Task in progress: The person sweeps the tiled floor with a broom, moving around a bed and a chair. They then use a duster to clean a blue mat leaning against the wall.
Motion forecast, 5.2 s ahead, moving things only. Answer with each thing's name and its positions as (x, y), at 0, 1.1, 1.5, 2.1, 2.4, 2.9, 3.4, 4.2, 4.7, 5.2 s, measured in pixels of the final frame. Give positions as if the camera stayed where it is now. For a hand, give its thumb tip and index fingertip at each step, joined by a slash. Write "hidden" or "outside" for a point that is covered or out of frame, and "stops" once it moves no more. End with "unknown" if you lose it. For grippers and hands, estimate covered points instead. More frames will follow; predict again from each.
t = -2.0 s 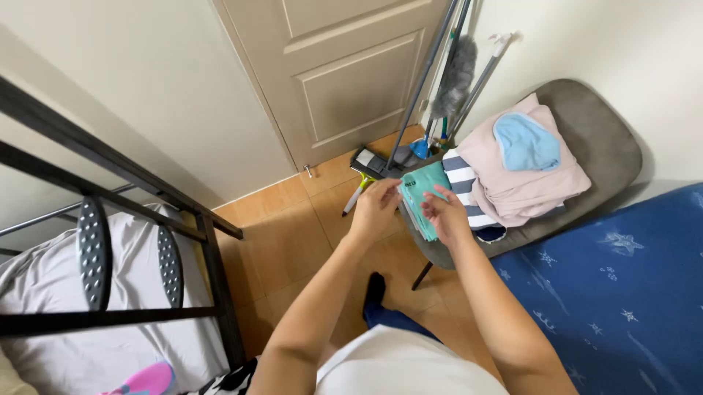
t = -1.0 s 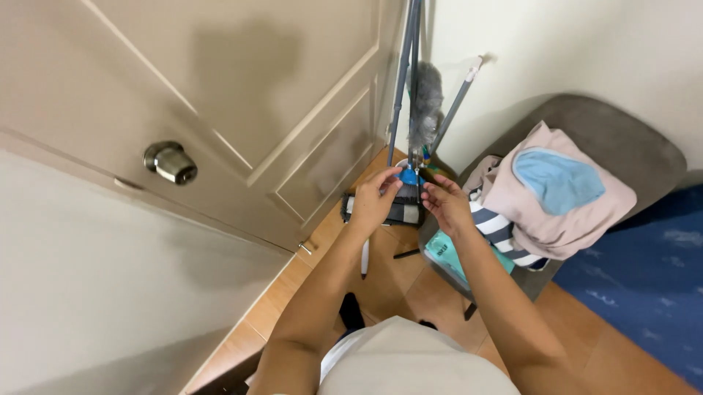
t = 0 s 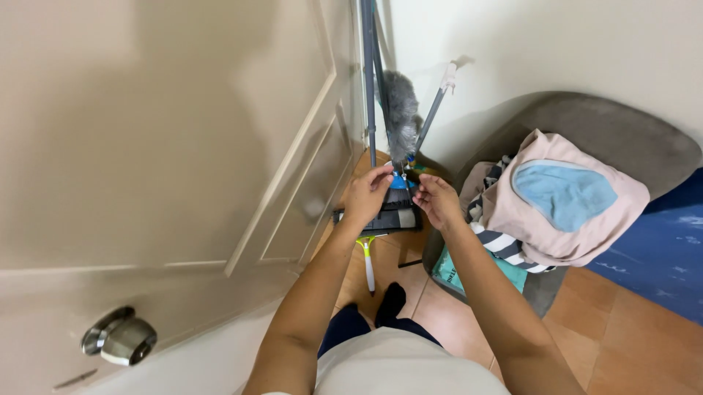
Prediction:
grass broom with green handle: (411, 165) (411, 165) (411, 165) (411, 165) (411, 165) (411, 165) (411, 165) (411, 165) (414, 147) (416, 130)
gray fluffy duster: (400, 115) (400, 115) (400, 115) (409, 118) (411, 133) (412, 137) (382, 142) (364, 101) (365, 102) (396, 105)
left hand: (391, 177)/(390, 168) (389, 99)/(394, 97) (382, 98)/(386, 92) (392, 101)/(394, 94) (395, 112)/(394, 100) (389, 118)/(389, 110) (356, 117)/(355, 108) (344, 77)/(343, 63) (392, 52)/(393, 29) (388, 63)/(390, 43)
right hand: (423, 176)/(424, 179) (403, 119)/(401, 115) (395, 109)/(397, 106) (423, 92)/(422, 91) (423, 113)/(425, 111) (413, 111)/(411, 102) (382, 114)/(379, 109) (402, 88)/(399, 85) (394, 79)/(390, 78) (389, 84)/(399, 76)

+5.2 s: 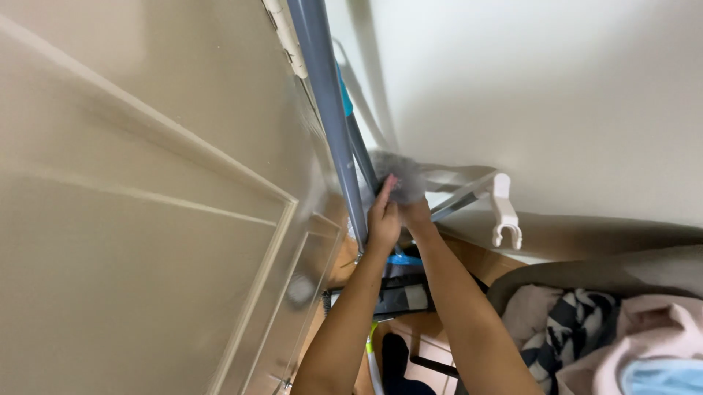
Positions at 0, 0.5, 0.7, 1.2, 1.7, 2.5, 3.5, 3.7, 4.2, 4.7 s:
grass broom with green handle: (416, 238) (436, 239) (452, 289) outside outside outside outside outside outside hidden
left hand: (392, 202)/(391, 176) (420, 228)/(428, 200) (452, 253)/(454, 220) (482, 318)/(478, 286) outside outside outside outside outside outside
right hand: (390, 199)/(400, 183) (422, 224)/(422, 215) (427, 235)/(433, 223) (456, 283)/(457, 268) (495, 390)/(501, 375) outside outside outside outside outside

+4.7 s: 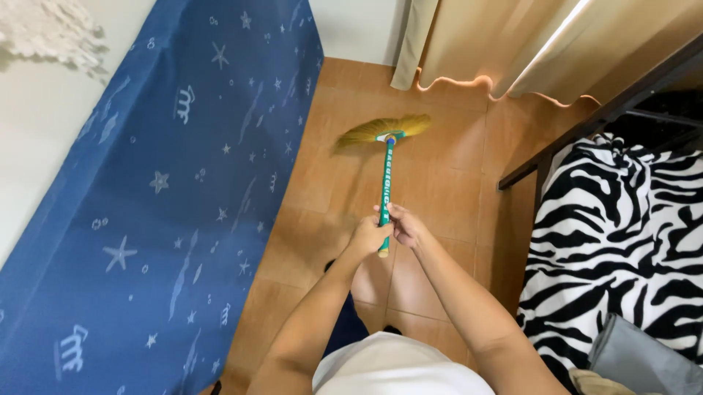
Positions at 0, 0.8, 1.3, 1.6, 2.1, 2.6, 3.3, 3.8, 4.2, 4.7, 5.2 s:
grass broom with green handle: (389, 167) (382, 93) (378, 63) (366, 85) (416, 103) (387, 87) (377, 99) (424, 135) (452, 143) (395, 147) (410, 126)
left hand: (391, 227)/(385, 233) (383, 135)/(388, 139) (389, 101)/(390, 105) (379, 108)/(378, 113) (398, 126)/(399, 130) (393, 113)/(393, 116) (386, 124)/(385, 128) (412, 167)/(410, 173) (412, 160)/(411, 164) (385, 168)/(386, 172) (382, 161)/(384, 167)
right hand: (389, 203)/(382, 205) (386, 130)/(376, 135) (400, 101)/(390, 102) (404, 110)/(396, 113) (410, 126)/(408, 125) (407, 112)/(403, 111) (406, 129)/(403, 129) (424, 160)/(423, 161) (420, 162)/(418, 163) (389, 168)/(391, 168) (393, 170)/(392, 166)

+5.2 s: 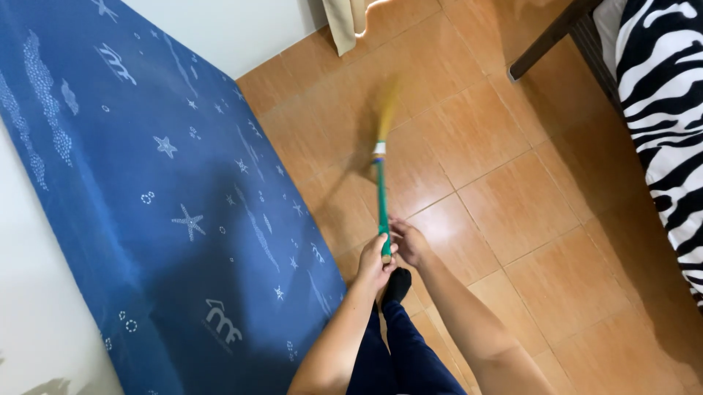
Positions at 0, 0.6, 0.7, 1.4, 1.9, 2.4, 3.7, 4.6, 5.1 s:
grass broom with green handle: (380, 173) (439, 222) (470, 215) (428, 156) (482, 126) (426, 117) (412, 53) (477, 31) (454, 32)
left hand: (385, 236)/(392, 239) (432, 246)/(437, 249) (439, 240)/(448, 243) (430, 188)/(430, 195) (438, 157)/(440, 165) (419, 141)/(419, 148) (395, 95)/(395, 101) (435, 63)/(434, 71) (442, 61)/(439, 70)
right hand: (394, 223)/(387, 215) (447, 248)/(441, 240) (461, 242)/(453, 232) (449, 196)/(440, 193) (449, 164)/(436, 161) (431, 141)/(420, 140) (410, 103)/(403, 99) (442, 101)/(436, 94) (459, 69)/(450, 61)

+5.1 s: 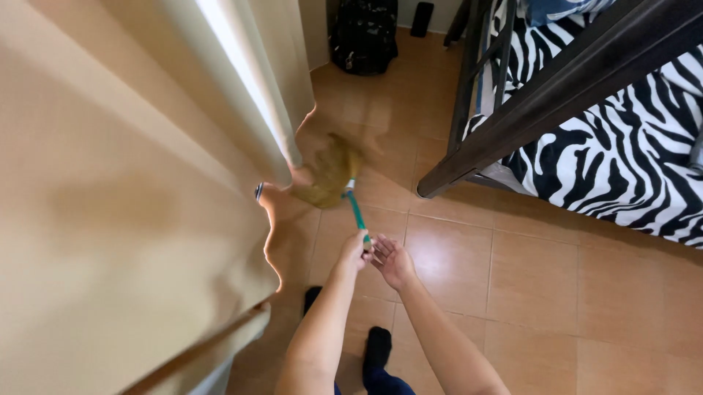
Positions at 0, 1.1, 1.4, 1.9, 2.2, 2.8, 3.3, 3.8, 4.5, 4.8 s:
grass broom with green handle: (351, 200) (397, 150) (391, 150) (393, 143) (408, 169) (395, 232) (463, 272) (514, 250) (557, 267) (590, 264)
left hand: (364, 229)/(369, 237) (396, 201)/(397, 200) (397, 190)/(397, 191) (393, 179)/(394, 179) (390, 215)/(389, 209) (398, 295)/(394, 287) (463, 316)/(464, 319) (487, 306)/(488, 297) (531, 285)/(528, 288) (564, 302)/(566, 306)
right hand: (393, 239)/(378, 235) (408, 211)/(396, 205) (410, 201)/(399, 195) (414, 205)/(405, 199) (406, 224)/(396, 218) (404, 282)/(394, 278) (469, 317)/(460, 315) (503, 305)/(494, 295) (523, 300)/(521, 302) (555, 304)/(543, 290)

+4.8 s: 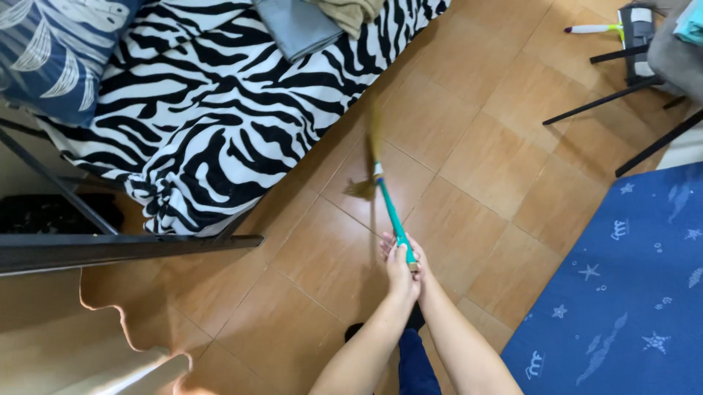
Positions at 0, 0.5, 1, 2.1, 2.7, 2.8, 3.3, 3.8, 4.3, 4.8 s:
grass broom with green handle: (383, 191) (435, 214) (484, 199) (512, 275) outside outside (447, 337) outside (488, 356) (551, 266)
left hand: (401, 244)/(407, 243) (434, 230)/(439, 235) (486, 259)/(486, 261) (466, 307)/(471, 315) (413, 391)/outside (408, 394)/(402, 394) (390, 380)/(390, 377) outside (473, 353)/(465, 355) (518, 302)/(516, 308)
right hand: (408, 234)/(392, 232) (441, 239)/(436, 239) (482, 244)/(462, 235) (477, 296)/(463, 285) (413, 393)/(407, 383) outside/(398, 384) outside/(407, 388) outside (466, 385)/(461, 368) (525, 315)/(517, 301)

